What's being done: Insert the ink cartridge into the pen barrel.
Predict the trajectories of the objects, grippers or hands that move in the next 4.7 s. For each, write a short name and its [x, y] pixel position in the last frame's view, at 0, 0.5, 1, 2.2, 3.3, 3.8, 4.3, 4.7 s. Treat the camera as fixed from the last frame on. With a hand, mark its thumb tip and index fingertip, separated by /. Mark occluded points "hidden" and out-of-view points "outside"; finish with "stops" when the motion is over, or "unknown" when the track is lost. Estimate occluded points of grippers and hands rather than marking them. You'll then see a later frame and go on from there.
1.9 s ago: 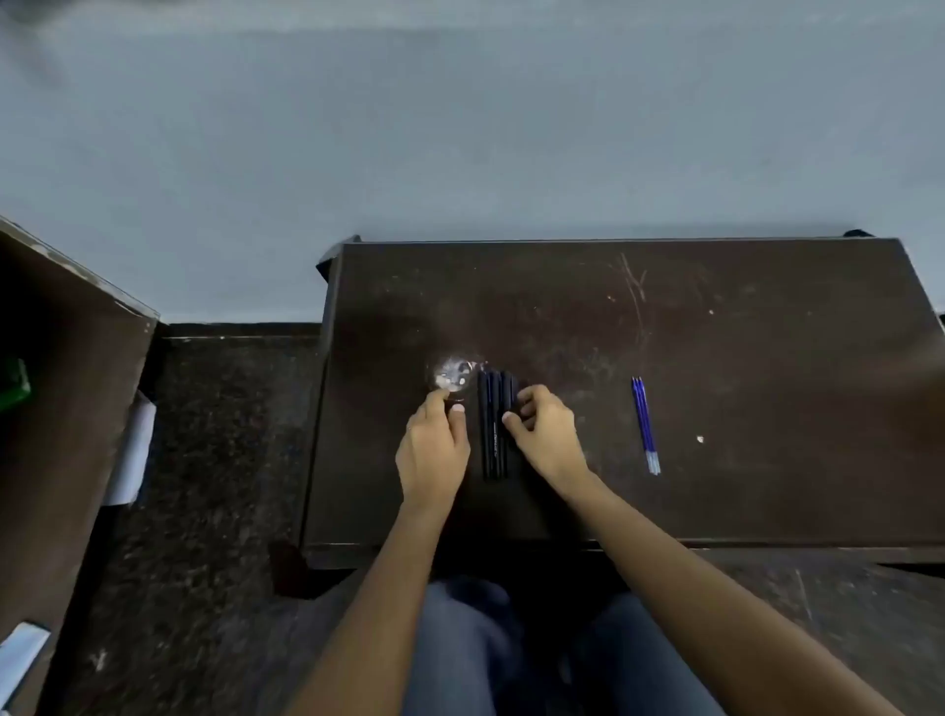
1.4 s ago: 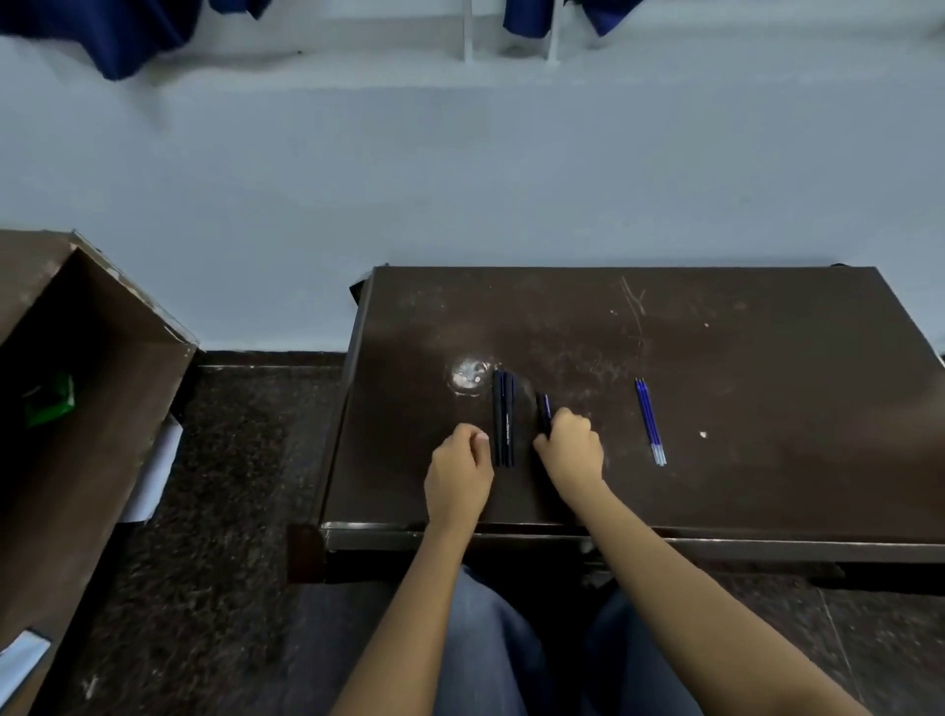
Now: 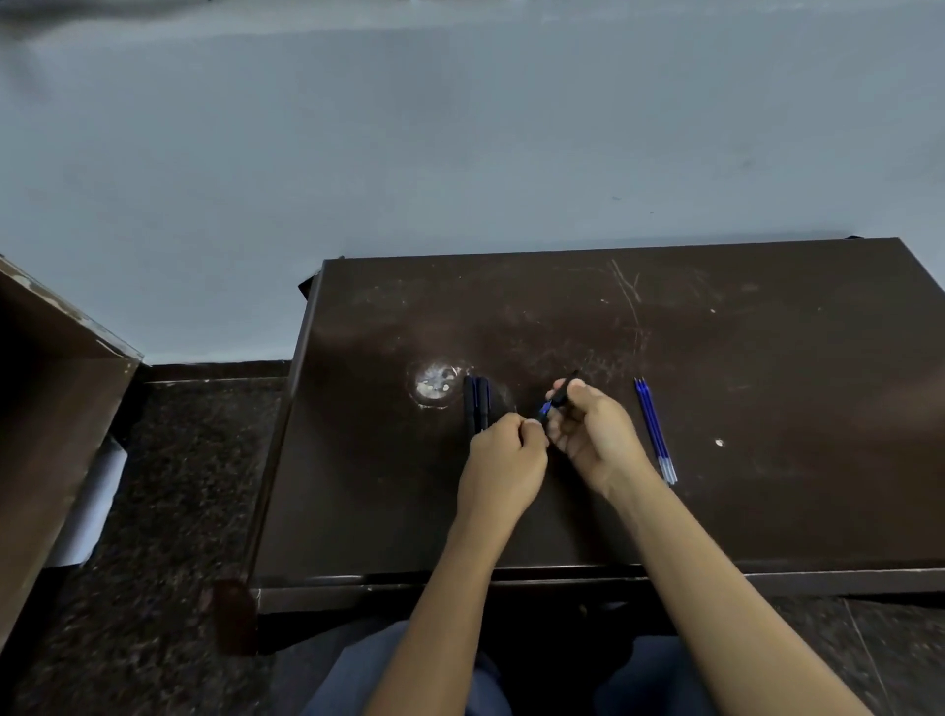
black pen barrel: [529, 427] [498, 420] [529, 418] [516, 422] [517, 428] [507, 431] [486, 422] [494, 413]
black pen cap with blue clip: [563, 391] [535, 428] hidden hidden hidden [532, 443] stops
black pen grip with blue tip: [543, 412] [512, 399] [548, 394] [532, 397] [530, 407] [569, 389] [546, 420] [526, 447]
blue ink cartridge: hidden hidden hidden hidden hidden [522, 413] [496, 401] [507, 392]
left hand: [528, 414]/[541, 436] [496, 416]/[517, 419] [537, 413]/[544, 429] [505, 402]/[525, 428] [512, 412]/[519, 422] [500, 411]/[515, 415] [475, 409]/[491, 408] [491, 405]/[508, 409]
right hand: [568, 387]/[549, 388] [539, 424]/[549, 428] [533, 393]/[535, 408] [520, 396]/[509, 389] [528, 412]/[514, 392] [563, 391]/[561, 378] [508, 450]/[514, 436] [498, 406]/[488, 402]

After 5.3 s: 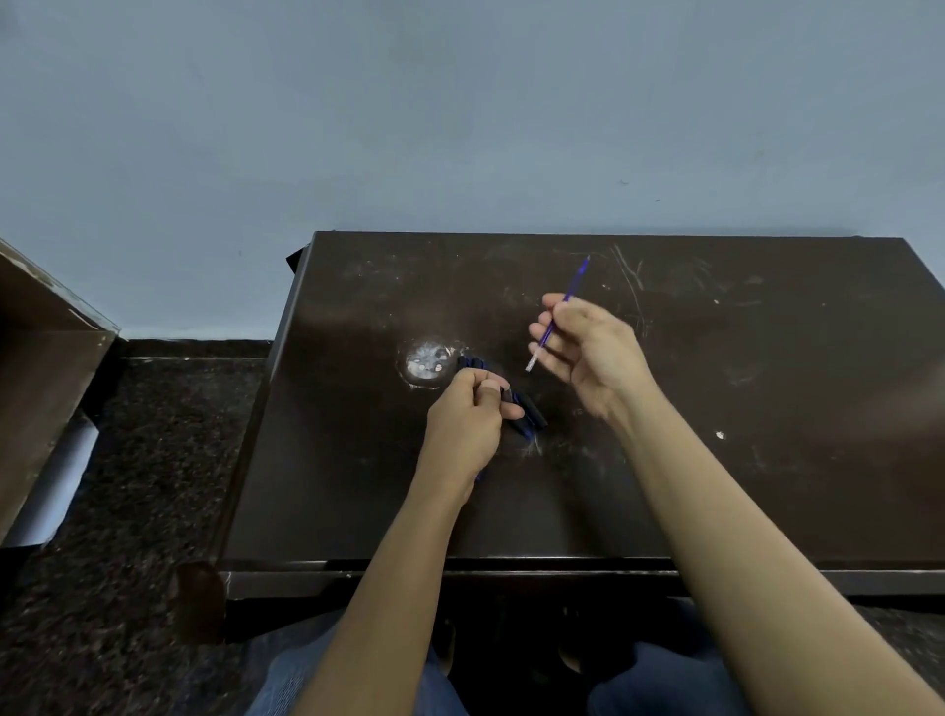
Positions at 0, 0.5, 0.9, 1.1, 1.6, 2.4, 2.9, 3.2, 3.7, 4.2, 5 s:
black pen barrel: [481, 387] [472, 375] [471, 376] [471, 378] [472, 378] [500, 377] [520, 390] [516, 387] [502, 375] [487, 355] [502, 371]
black pen grip with blue tip: [523, 427] [523, 427] [523, 427] [523, 427] [523, 427] [523, 427] [523, 427] [523, 427] [523, 427] [514, 407] [586, 322]
blue ink cartridge: [558, 313] [499, 322] [496, 322] [495, 324] [507, 323] stops
blue ink cartridge: [654, 408] [654, 408] [654, 408] [654, 408] [654, 408] [673, 419] [696, 334] [624, 323] [547, 342] [512, 317] [542, 339]
left hand: [490, 377]/[511, 383] [473, 364]/[497, 366] [473, 365]/[497, 368] [473, 367]/[497, 370] [473, 367]/[498, 368] [493, 369]/[517, 373] [506, 371]/[542, 384] [505, 366]/[539, 384] [491, 359]/[520, 367] [471, 344]/[504, 342] [491, 359]/[523, 349]
right hand: [553, 311]/[542, 301] [512, 326]/[502, 322] [510, 325]/[500, 320] [507, 326]/[499, 321] [542, 296]/[534, 282] [641, 417]/[663, 413] [644, 331]/[634, 343] [591, 322]/[581, 325] [529, 365]/[512, 360] [522, 419]/[519, 402] [570, 331]/[571, 325]

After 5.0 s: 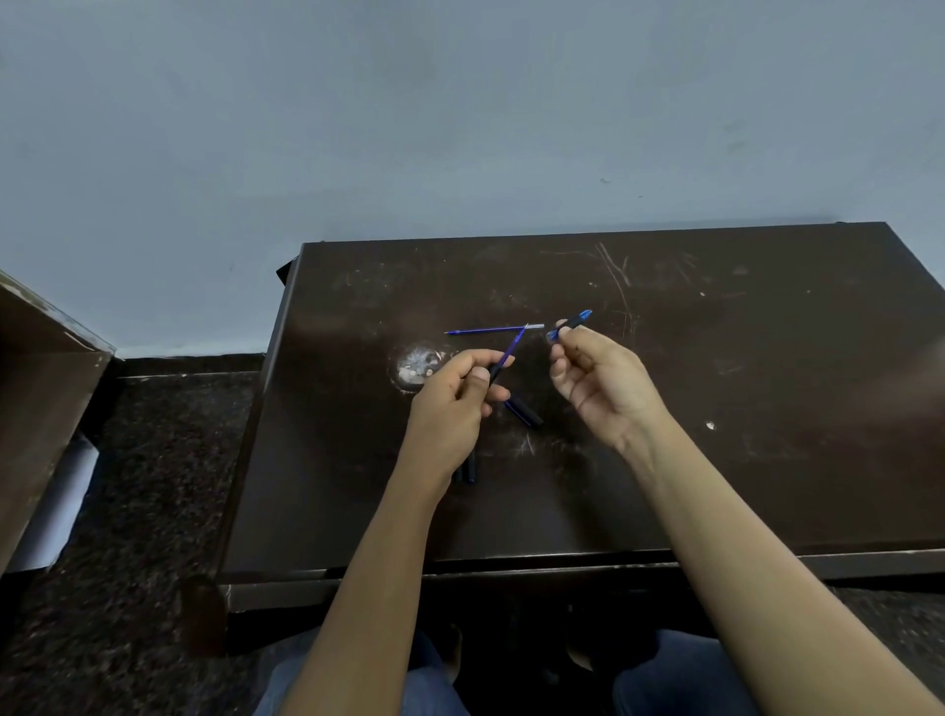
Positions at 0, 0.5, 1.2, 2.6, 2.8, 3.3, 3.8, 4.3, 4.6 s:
black pen barrel: [490, 376] [500, 384] [505, 385] [511, 390] [514, 390] [509, 388] [516, 391] stops
black pen grip with blue tip: [570, 325] [563, 323] [537, 342] [534, 353] stops
blue ink cartridge: [512, 345] [528, 355] [523, 369] hidden hidden hidden hidden hidden hidden
left hand: [479, 365]/[510, 354] [488, 371]/[521, 362] [497, 371]/[518, 361] [509, 382]/[532, 393] [524, 381]/[522, 384] [505, 383]/[535, 397] [512, 384]/[535, 400] [517, 386]/[529, 392] [516, 383]/[542, 398]
right hand: [555, 334]/[556, 329] [550, 332]/[548, 324] [523, 356]/[524, 352] [506, 362]/[531, 375] [507, 361]/[531, 371] [526, 352]/[500, 352] [522, 354]/[514, 353] stops

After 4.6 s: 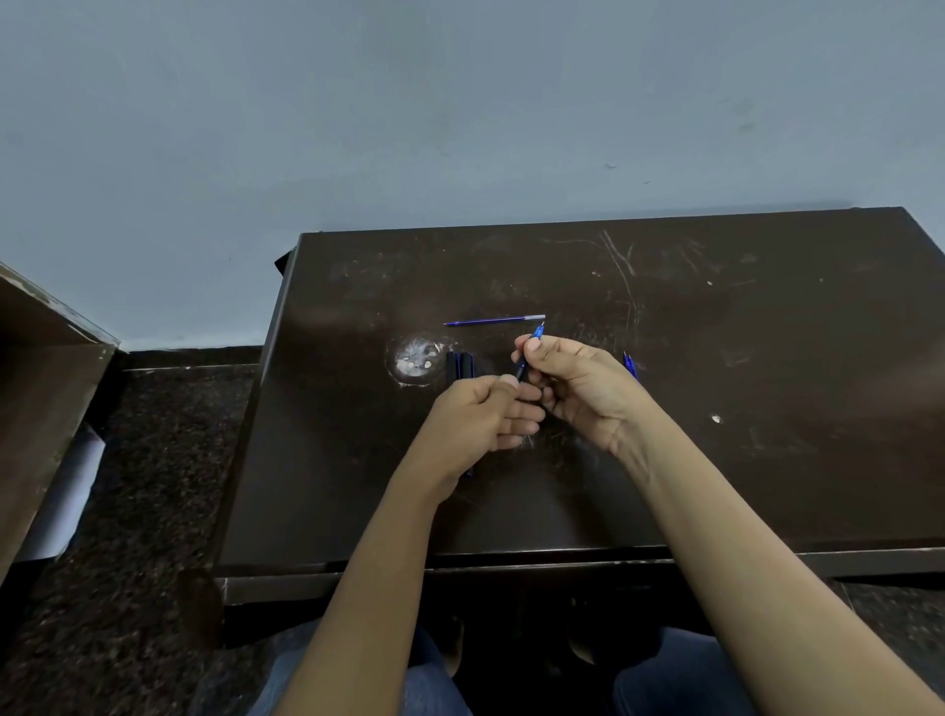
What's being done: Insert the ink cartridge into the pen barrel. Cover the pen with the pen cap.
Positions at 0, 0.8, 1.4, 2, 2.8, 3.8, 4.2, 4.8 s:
black pen barrel: [515, 381] [510, 400] [470, 367] [497, 380] [488, 382] [503, 371] [513, 370] [520, 378]
black pen cap with blue clip: [533, 407] [533, 407] [533, 407] [558, 338] [588, 290] [591, 336] [572, 335] [582, 323]
black pen grip with blue tip: [532, 345] [526, 343] [477, 321] [520, 342] [506, 346] [520, 342] [535, 342] [543, 354]
left hand: [512, 375]/[539, 390] [524, 393]/[543, 390] [482, 370]/[487, 356] [502, 381]/[518, 373] [493, 382]/[504, 376] [496, 362]/[521, 370] [506, 363]/[532, 371] [515, 371]/[535, 379]
right hand: [522, 345]/[513, 345] [517, 348]/[509, 349] [518, 384]/[522, 351] [566, 353]/[561, 339] [600, 335]/[594, 291] [582, 354]/[589, 332] [586, 332]/[564, 324] [598, 310]/[601, 310]

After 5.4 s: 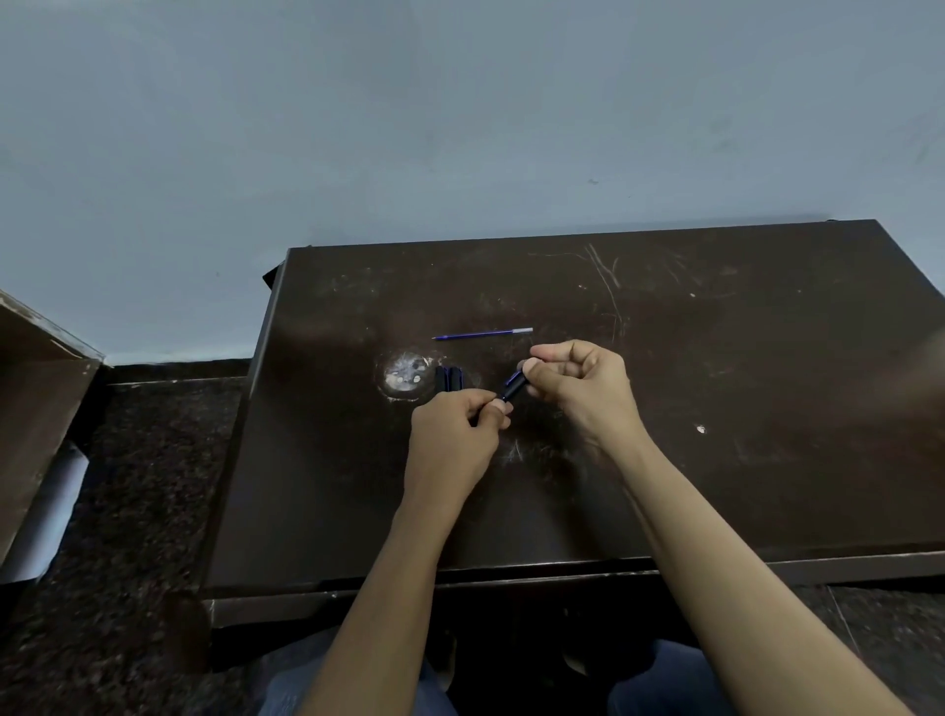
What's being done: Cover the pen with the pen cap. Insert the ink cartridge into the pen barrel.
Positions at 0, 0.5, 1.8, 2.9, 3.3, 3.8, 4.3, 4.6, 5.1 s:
black pen barrel: [495, 403] [514, 411] [551, 410] [564, 467] stops
black pen cap with blue clip: [518, 378] [531, 367] [547, 379] stops
black pen barrel: hidden hidden hidden [470, 426] [468, 436] [485, 401] [494, 399] [471, 405] [469, 393]
black pen cap with blue clip: [455, 378] [455, 378] hidden [462, 391] [445, 361] [508, 373] [516, 374] [568, 358] [518, 429]
left hand: [498, 396]/[511, 397] [510, 417]/[531, 409] [478, 388]/[480, 377] [430, 397]/[436, 379] [455, 378]/[457, 385] [489, 389]/[503, 412] [504, 388]/[521, 405] [477, 383]/[500, 409] [470, 381]/[482, 387]
right hand: [525, 366]/[531, 356] [537, 358]/[538, 339] [548, 399]/[558, 393] [472, 438]/[485, 428] [465, 422]/[464, 425] [494, 365]/[489, 376] [508, 370]/[496, 373] [559, 344]/[555, 352] [501, 418]/[517, 410]

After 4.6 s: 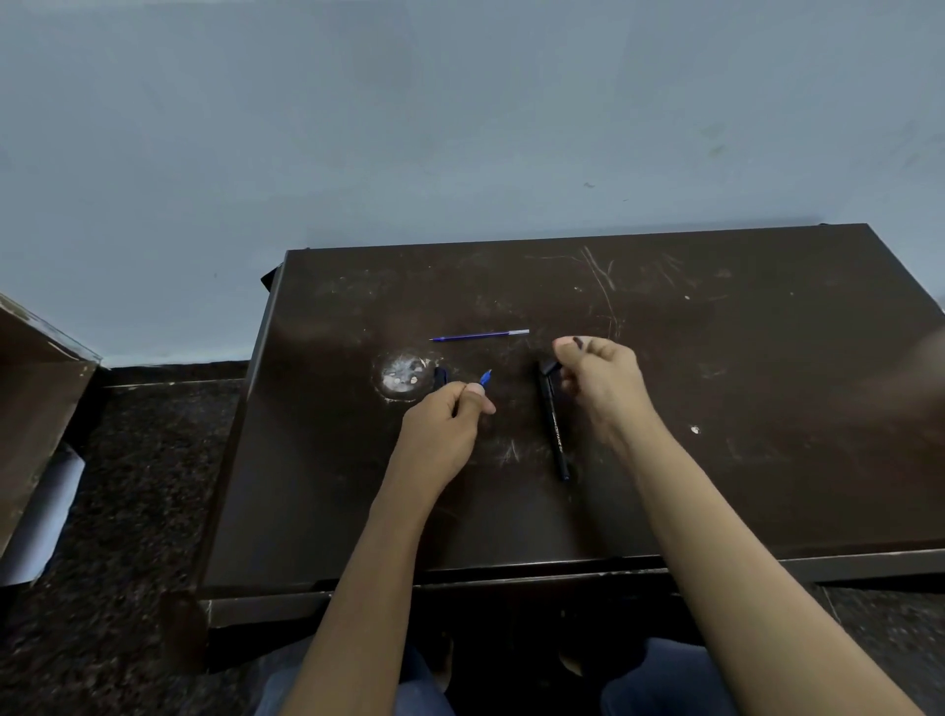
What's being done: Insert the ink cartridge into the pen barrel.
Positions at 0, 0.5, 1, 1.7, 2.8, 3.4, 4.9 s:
black pen barrel: [467, 403] [465, 391] [485, 390] [471, 411] [480, 384] [494, 389] [468, 384]
black pen cap with blue clip: [563, 357] [513, 428] [518, 430] [526, 433] [526, 433] [526, 433] hidden
black pen grip with blue tip: [483, 382] [477, 369] [503, 364] [497, 350] [493, 355] [512, 359] [509, 388]
left hand: [472, 382]/[495, 407] [465, 379]/[477, 386] [487, 381]/[504, 416] [487, 365]/[488, 394] [477, 371]/[499, 394] [486, 364]/[511, 384] [458, 369]/[484, 377]
right hand: [553, 344]/[550, 352] [496, 416]/[512, 409] [493, 370]/[487, 383] [498, 346]/[479, 350] [497, 368]/[486, 356] [497, 359]/[490, 356] [512, 397]/[513, 383]

